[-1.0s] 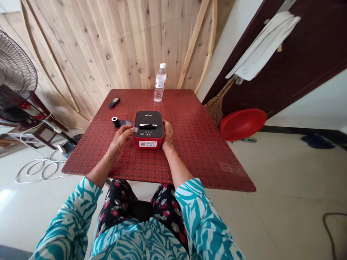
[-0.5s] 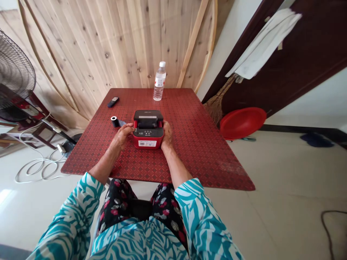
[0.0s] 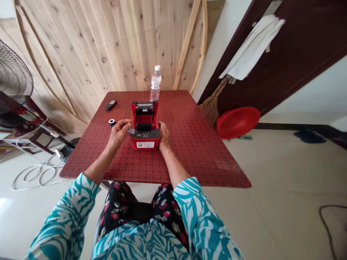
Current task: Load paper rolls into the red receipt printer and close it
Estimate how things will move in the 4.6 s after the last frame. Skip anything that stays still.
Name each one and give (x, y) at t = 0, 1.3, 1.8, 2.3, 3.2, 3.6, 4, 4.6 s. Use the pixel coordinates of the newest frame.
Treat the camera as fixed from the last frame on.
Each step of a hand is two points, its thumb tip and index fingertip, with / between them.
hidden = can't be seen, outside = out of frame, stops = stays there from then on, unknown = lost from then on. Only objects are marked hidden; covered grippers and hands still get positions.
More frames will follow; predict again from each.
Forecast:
black paper roll with white core: (144, 126) (145, 123) (122, 106) (120, 114) (119, 117) stops
black paper roll with white core: (112, 123) (112, 123) (112, 123) (112, 123) (111, 124) (104, 118) (137, 121) (143, 124)
left hand: (131, 125)/(131, 121) (140, 127)/(147, 122) (123, 111)/(123, 102) (123, 120)/(118, 113) (115, 129)/(112, 123) (106, 121)/(104, 118) (133, 123)/(137, 120) (141, 126)/(145, 126)

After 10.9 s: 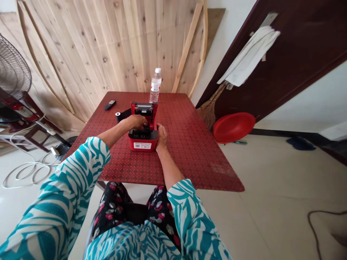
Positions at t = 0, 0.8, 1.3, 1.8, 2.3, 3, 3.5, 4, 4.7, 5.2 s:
black paper roll with white core: (119, 117) (119, 117) (119, 117) (118, 116) (114, 107) (141, 120) (143, 125) (144, 124) (142, 129) (142, 129)
black paper roll with white core: (143, 127) (111, 111) (109, 122) stops
left hand: (147, 124)/(150, 123) (115, 118)/(112, 109) (113, 126)/(108, 121) (118, 118)/(116, 115) (116, 110)/(115, 105) (142, 125)/(147, 121) (138, 124)/(146, 125) (141, 126)/(147, 124) (135, 118)/(137, 118) (138, 133)/(141, 132)
right hand: (161, 126)/(155, 124) (160, 126)/(155, 124) (160, 126)/(155, 125) (160, 126)/(155, 124) (160, 126)/(155, 124) (158, 125)/(155, 124) (158, 125)/(154, 123) (158, 125)/(155, 123) (159, 124)/(155, 123) (162, 118)/(159, 117)

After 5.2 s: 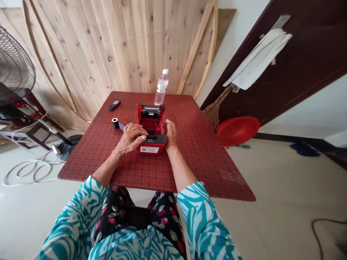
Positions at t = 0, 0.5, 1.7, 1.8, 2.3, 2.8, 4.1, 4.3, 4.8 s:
black paper roll with white core: (150, 132) (150, 132) hidden hidden hidden hidden (148, 128) (149, 127) (150, 120)
left hand: (145, 136)/(148, 135) (146, 143)/(145, 137) (128, 126)/(130, 130) (133, 128)/(131, 134) (137, 131)/(133, 136) (138, 133)/(133, 134) (145, 126)/(152, 126) (145, 127)/(151, 129) (145, 124)/(150, 117)
right hand: (169, 120)/(165, 119) (175, 114)/(163, 116) (172, 127)/(167, 125) (171, 127)/(166, 125) (169, 128)/(163, 126) (168, 128)/(161, 126) stops

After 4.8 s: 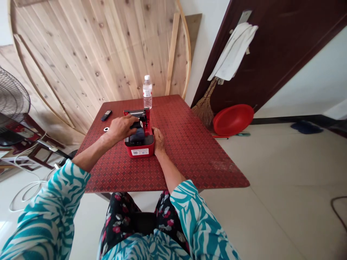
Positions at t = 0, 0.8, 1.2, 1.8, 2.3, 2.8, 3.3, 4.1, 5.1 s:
red receipt printer's hinged black lid: (138, 116) (138, 116) (138, 116) (138, 116) (138, 116) (138, 116) (138, 116) (138, 116) (137, 127)
black paper roll with white core: (137, 125) (107, 123) (112, 124) stops
black paper roll with white core: (107, 131) (107, 131) (107, 131) (108, 132) (99, 125) (136, 130) (139, 132) (140, 135) (140, 135)
left hand: (134, 129)/(137, 122) (111, 125)/(106, 123) (114, 128)/(111, 126) (109, 133)/(107, 129) (102, 130)/(104, 121) (139, 133)/(140, 128) (137, 133)/(143, 132) (131, 142)/(137, 139) (124, 145)/(128, 133)

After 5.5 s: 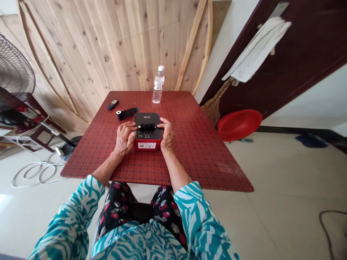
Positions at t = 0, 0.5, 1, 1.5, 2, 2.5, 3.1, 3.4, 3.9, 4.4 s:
red receipt printer's hinged black lid: (147, 119) (147, 108) stops
black paper roll with white core: (147, 129) (147, 129) (147, 129) (147, 129) (147, 129) (148, 127) (146, 125) (146, 123) (122, 110) (111, 123)
left hand: (134, 134)/(137, 130) (130, 129)/(132, 128) (134, 131)/(132, 127) (133, 131)/(131, 126) (134, 130)/(132, 127) (147, 127)/(150, 124) (143, 127)/(149, 126) (145, 125)/(150, 122) (125, 113)/(121, 105) (115, 128)/(112, 121)

